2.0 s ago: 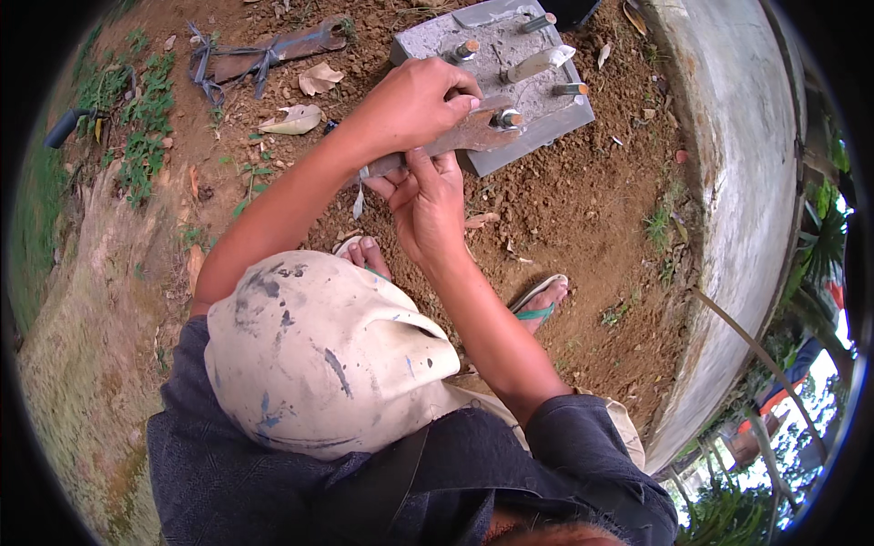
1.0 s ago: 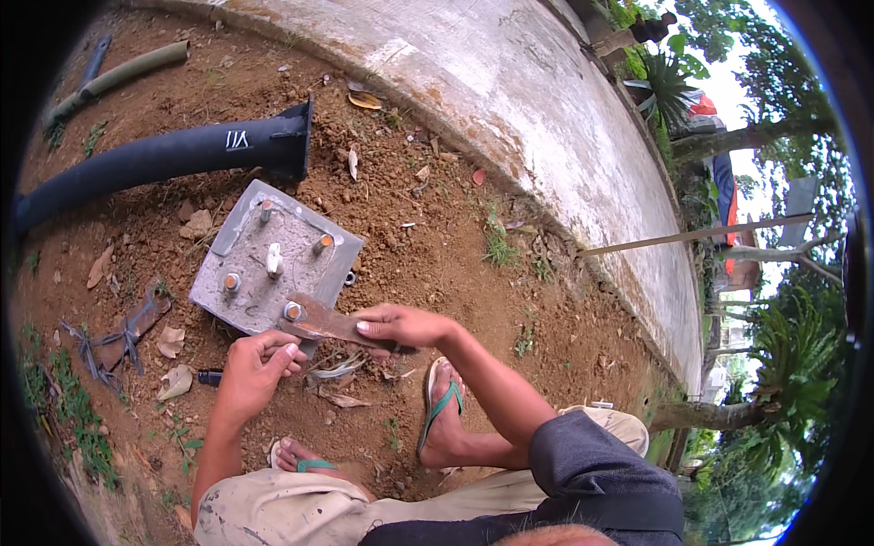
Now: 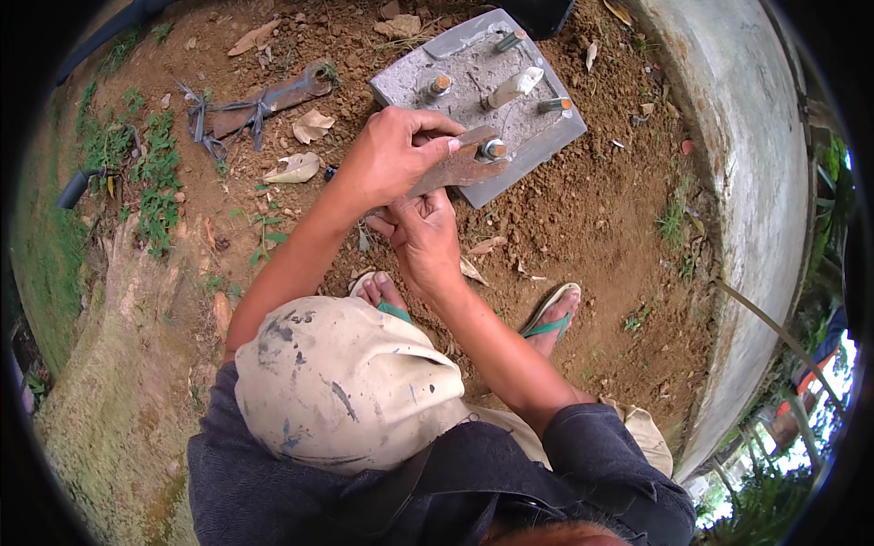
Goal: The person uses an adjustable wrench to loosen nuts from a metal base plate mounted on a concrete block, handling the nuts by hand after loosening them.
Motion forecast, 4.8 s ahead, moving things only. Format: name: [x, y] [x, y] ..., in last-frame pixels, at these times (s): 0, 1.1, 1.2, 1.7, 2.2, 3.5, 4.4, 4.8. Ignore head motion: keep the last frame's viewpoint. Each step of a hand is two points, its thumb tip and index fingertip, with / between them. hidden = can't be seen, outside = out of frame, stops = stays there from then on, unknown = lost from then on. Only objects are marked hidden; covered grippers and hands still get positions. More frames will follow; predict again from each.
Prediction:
rusty flat open-ended wrench: [440, 169] [467, 259] [445, 245] [450, 168] [528, 213] [452, 171] [447, 229] [455, 164]
left hand: [453, 144]/[452, 131] [479, 185]/[476, 194] [467, 172]/[464, 176] [457, 149]/[462, 124] [472, 177]/[463, 177] [464, 154]/[462, 132] [458, 179]/[453, 170] [456, 153]/[464, 123]
right hand: [393, 189]/[397, 170] [451, 285]/[437, 272] [427, 271]/[415, 251] [389, 191]/[381, 180] [526, 232]/[514, 244] [404, 191]/[386, 187] [423, 255]/[414, 237] [392, 191]/[391, 179]

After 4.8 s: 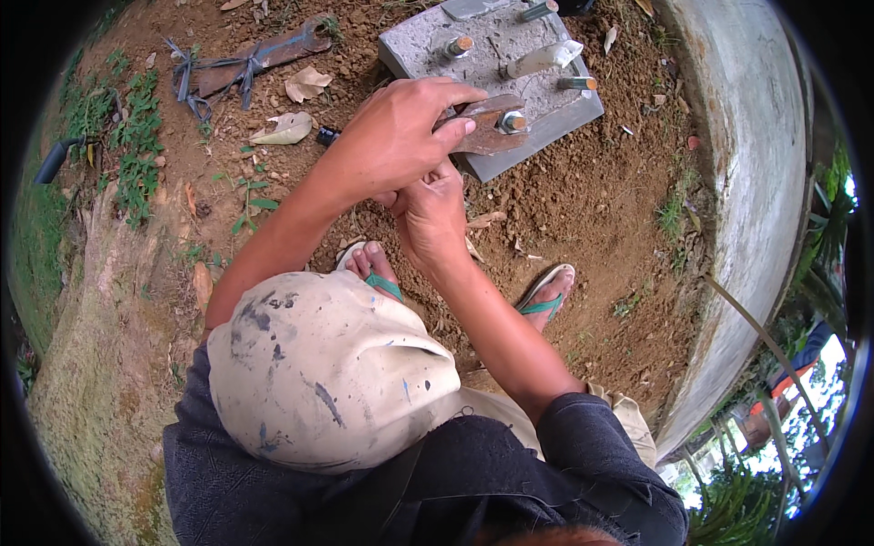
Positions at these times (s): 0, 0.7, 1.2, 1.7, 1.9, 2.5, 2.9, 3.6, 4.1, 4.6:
rusty flat open-ended wrench: [462, 132] [525, 219] [427, 168] [442, 163] [432, 170] [461, 129] [513, 187] [435, 189] [467, 134] [565, 168]
left hand: [466, 120]/[475, 90] [500, 185]/[486, 182] [455, 122]/[445, 116] [471, 120]/[474, 99] [464, 121]/[459, 108] [469, 108]/[475, 89] [479, 140]/[468, 144] [469, 127]/[473, 115] [478, 118]/[489, 92] [476, 155]/[480, 142]
right hand: [390, 157]/[389, 144] [512, 256]/[501, 249] [370, 194]/[361, 185] [404, 178]/[394, 167] [393, 190]/[382, 181] [385, 143]/[373, 136] [510, 196]/[494, 208] [410, 203]/[398, 186] [397, 150]/[394, 144] [573, 183]/[566, 194]

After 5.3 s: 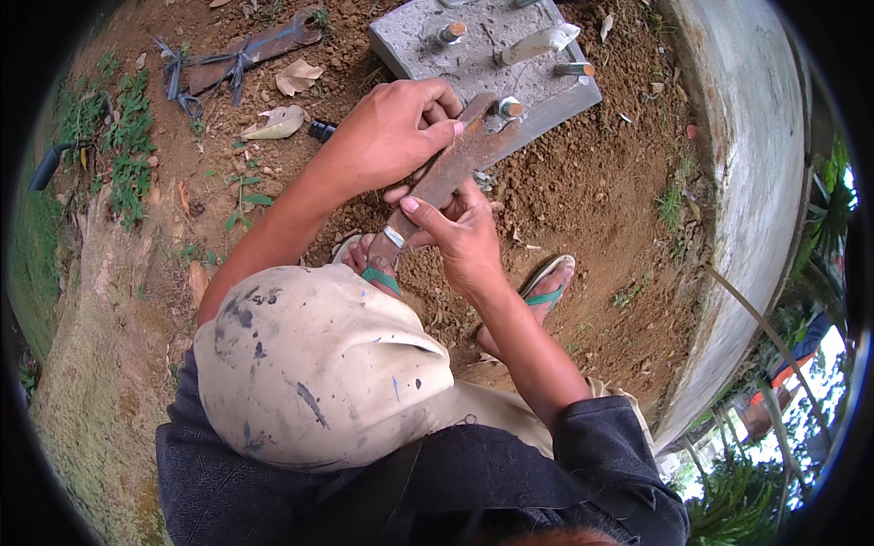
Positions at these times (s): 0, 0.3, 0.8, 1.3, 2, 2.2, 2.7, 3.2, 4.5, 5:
rusty flat open-ended wrench: [438, 182] [434, 151] [441, 135] [520, 174] [432, 194] [421, 168] [462, 120] [458, 118] [539, 207] [552, 201]
left hand: [455, 126]/[450, 115] [460, 107]/[460, 91] [456, 100]/[457, 85] [482, 142]/[477, 140] [472, 120]/[467, 114] [467, 107]/[470, 92] [463, 104]/[469, 79] [458, 87]/[466, 71] [506, 125]/[506, 88] [522, 122]/[517, 92]
right hand: [409, 198]/[419, 175] [395, 160]/[405, 145] [388, 148]/[394, 130] [513, 184]/[505, 199] [414, 215]/[400, 197] [396, 184]/[386, 171] [389, 132]/[389, 128] [383, 132]/[382, 124] [532, 211]/[518, 224] [542, 204]/[528, 217]

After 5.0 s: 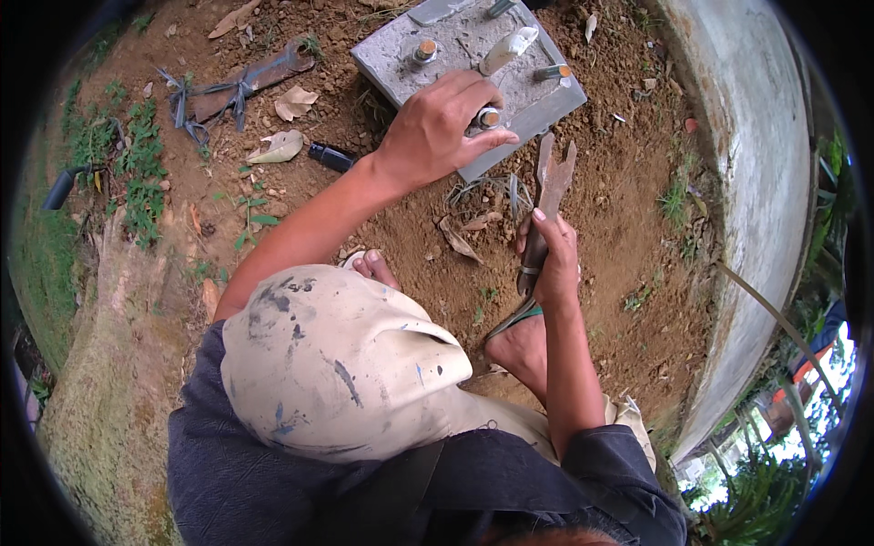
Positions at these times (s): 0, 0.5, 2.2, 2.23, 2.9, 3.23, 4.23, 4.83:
rusty flat open-ended wrench: [546, 209] [535, 231] [461, 208] [456, 208] [429, 179] [412, 173] [538, 170] [427, 182]
silver hex nut: [485, 119] [477, 118] [489, 82] [481, 90] [474, 110] [479, 115] [487, 111] [481, 118]
left hand: [506, 133]/[497, 104] [486, 134]/[498, 107] [498, 90]/[505, 71] [502, 93]/[505, 77] [463, 102]/[487, 93] [450, 96]/[489, 101] [425, 95]/[490, 107] [397, 82]/[488, 104]
right hand: [536, 212]/[524, 226] [529, 228]/[516, 237] [457, 207]/[432, 219] [456, 204]/[431, 216] [430, 170]/[402, 179] [405, 164]/[379, 164] [534, 157]/[525, 179] [432, 175]/[403, 174]

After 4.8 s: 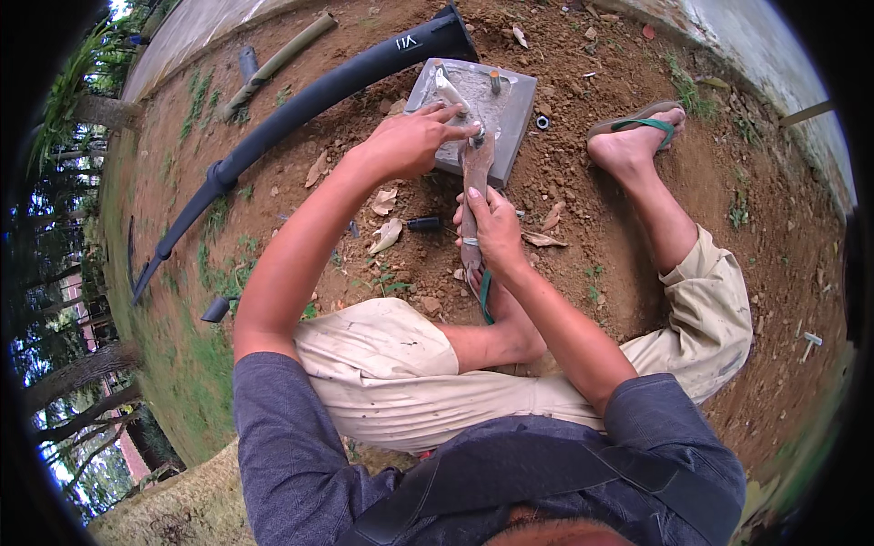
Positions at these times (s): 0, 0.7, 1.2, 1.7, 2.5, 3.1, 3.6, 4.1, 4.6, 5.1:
rusty flat open-ended wrench: [474, 195] [449, 196] [428, 172] [497, 182] [564, 200] stops
left hand: [415, 146]/[476, 126] [413, 145]/[472, 127] [423, 149]/[478, 128] [428, 148]/[477, 131] [479, 141]/[474, 132] [486, 138]/[468, 127] [487, 138]/[469, 129] [482, 143]/[464, 128] [476, 144]/[458, 130] [489, 140]/[472, 126]
right hand: [471, 187]/[459, 200] [445, 189]/[435, 196] [422, 168]/[421, 164] [494, 182]/[485, 188] [561, 195]/[558, 210] [561, 199]/[559, 213] stops

